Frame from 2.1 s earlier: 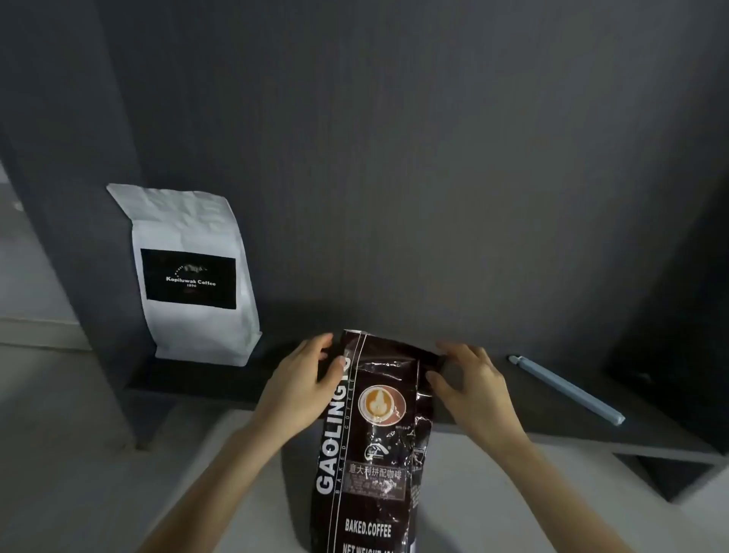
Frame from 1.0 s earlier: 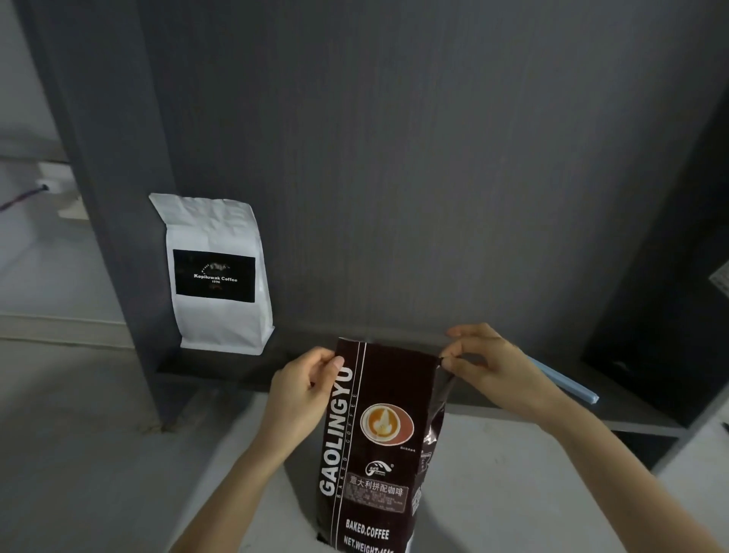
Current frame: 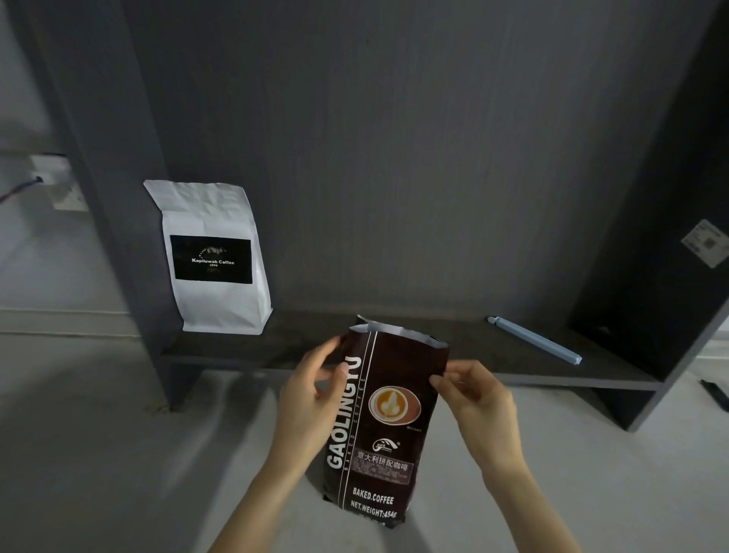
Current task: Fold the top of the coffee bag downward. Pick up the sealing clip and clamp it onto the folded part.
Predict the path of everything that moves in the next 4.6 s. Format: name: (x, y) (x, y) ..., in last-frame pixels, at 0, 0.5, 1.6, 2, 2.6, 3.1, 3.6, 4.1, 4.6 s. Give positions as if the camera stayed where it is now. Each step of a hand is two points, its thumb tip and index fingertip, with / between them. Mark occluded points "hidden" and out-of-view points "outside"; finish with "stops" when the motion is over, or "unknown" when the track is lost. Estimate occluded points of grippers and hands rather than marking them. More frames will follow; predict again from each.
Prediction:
brown coffee bag: (382, 424) (379, 433) (374, 452) (377, 453) (391, 447) (388, 439) (389, 431) stops
light blue sealing clip: (534, 340) (534, 340) (534, 340) (534, 340) (534, 340) (534, 340) (531, 336) (523, 346) (469, 326)
left hand: (346, 361)/(342, 327) (343, 374)/(354, 365) (344, 410)/(343, 372) (348, 426)/(349, 393) (359, 418)/(359, 398) (356, 413)/(356, 393) (357, 402)/(357, 381) (356, 401)/(358, 380) (356, 411)/(352, 376)
right hand: (432, 377)/(435, 374) (429, 383)/(429, 370) (412, 420)/(423, 391) (416, 421)/(418, 411) (430, 412)/(431, 405) (453, 401)/(444, 388) (537, 345)/(543, 317) (540, 359)/(534, 343) (490, 347)/(482, 333)

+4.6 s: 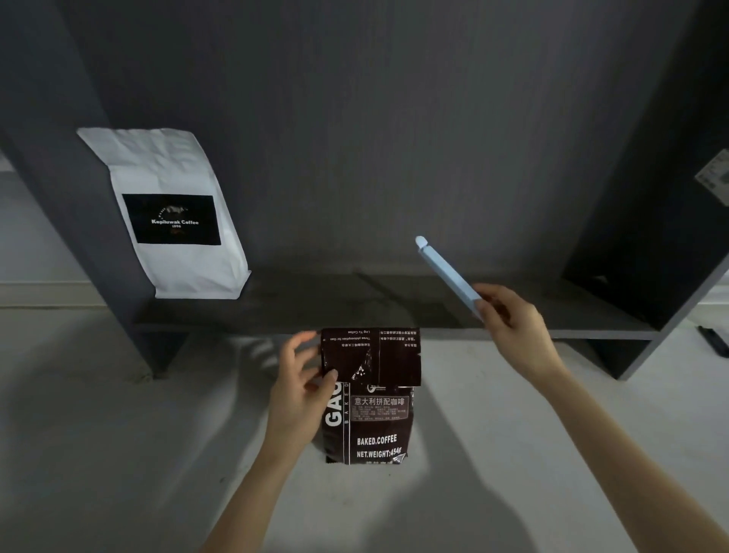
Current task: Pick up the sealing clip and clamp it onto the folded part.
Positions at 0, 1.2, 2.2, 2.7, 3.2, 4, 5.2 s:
brown coffee bag: (370, 396) (363, 418) (364, 414) (360, 414) (361, 415) (362, 418) (357, 427)
light blue sealing clip: (454, 282) (378, 398) (437, 348) (371, 369) (369, 364) (362, 372) (363, 378)
left hand: (334, 374)/(327, 339) (323, 364)/(336, 377) (334, 382)/(331, 352) (330, 386)/(327, 351) (331, 387)/(300, 331) (328, 371)/(323, 351) (331, 374)/(320, 372)
right hand: (477, 303)/(468, 289) (404, 403)/(397, 388) (487, 367)/(473, 357) (422, 361)/(415, 345) (420, 364)/(409, 347) (421, 359)/(409, 333) (338, 365)/(337, 346)

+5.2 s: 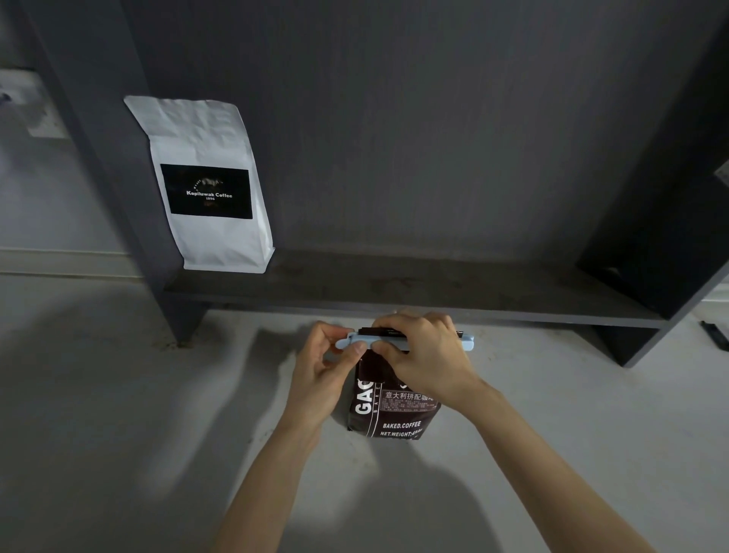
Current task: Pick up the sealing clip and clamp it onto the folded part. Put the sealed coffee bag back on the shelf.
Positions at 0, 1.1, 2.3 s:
brown coffee bag: (394, 389) (398, 375) (340, 227)
light blue sealing clip: (403, 342) (401, 324) (335, 165)
left hand: (366, 341)/(357, 338) (363, 374)/(352, 328) (307, 263)/(294, 228)
right hand: (373, 334)/(370, 317) (441, 371)/(443, 351) (377, 242)/(379, 224)

